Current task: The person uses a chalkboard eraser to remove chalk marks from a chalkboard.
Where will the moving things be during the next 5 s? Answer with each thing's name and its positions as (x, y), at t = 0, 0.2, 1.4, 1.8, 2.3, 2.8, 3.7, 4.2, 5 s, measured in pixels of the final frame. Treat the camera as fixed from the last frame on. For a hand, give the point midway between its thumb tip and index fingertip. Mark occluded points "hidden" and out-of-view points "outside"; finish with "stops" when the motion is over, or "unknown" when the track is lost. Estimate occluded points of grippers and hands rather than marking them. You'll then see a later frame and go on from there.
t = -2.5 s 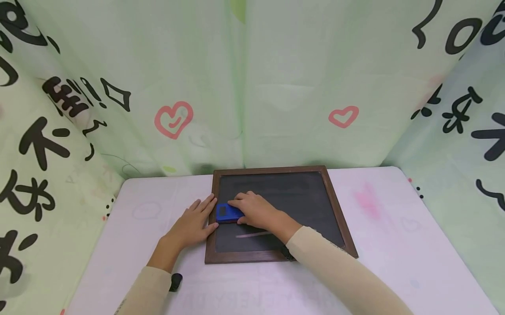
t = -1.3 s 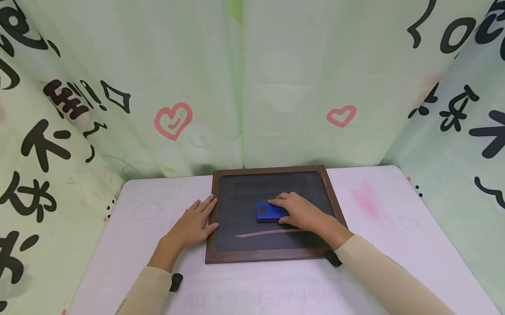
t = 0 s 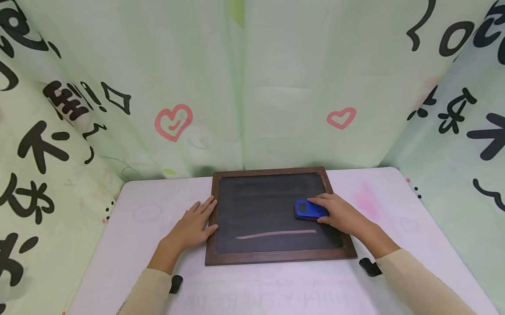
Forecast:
blue chalkboard eraser: (312, 209) (307, 210) (247, 211) (232, 214) (232, 213) (245, 216) (298, 209) (313, 210) (315, 221)
right hand: (317, 209) (312, 209) (253, 210) (240, 211) (240, 211) (252, 214) (304, 209) (318, 209) (321, 220)

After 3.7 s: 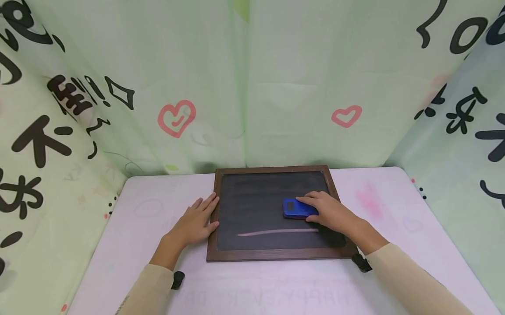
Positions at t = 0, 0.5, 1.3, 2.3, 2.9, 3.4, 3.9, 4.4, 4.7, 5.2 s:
blue chalkboard eraser: (301, 208) (316, 209) (318, 220) (304, 230) (278, 230) (250, 231) (234, 236) (242, 234) (260, 232) (296, 226)
right hand: (306, 208) (321, 209) (324, 219) (311, 229) (284, 228) (256, 231) (241, 234) (251, 232) (267, 230) (303, 225)

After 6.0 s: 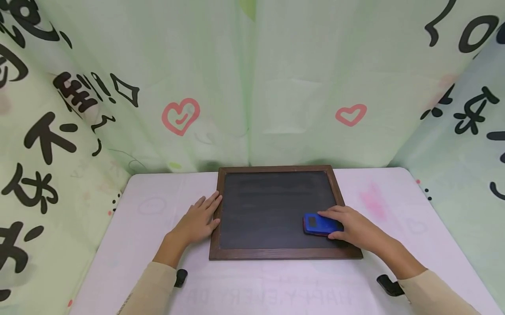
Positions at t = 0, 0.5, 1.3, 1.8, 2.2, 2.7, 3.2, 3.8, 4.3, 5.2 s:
blue chalkboard eraser: (322, 224) (301, 223) (247, 222) (235, 226) (237, 236) (254, 236) (291, 233) (322, 219) (322, 219) (370, 184)
right hand: (327, 223) (307, 222) (255, 221) (244, 226) (245, 235) (263, 234) (298, 231) (328, 218) (328, 218) (373, 185)

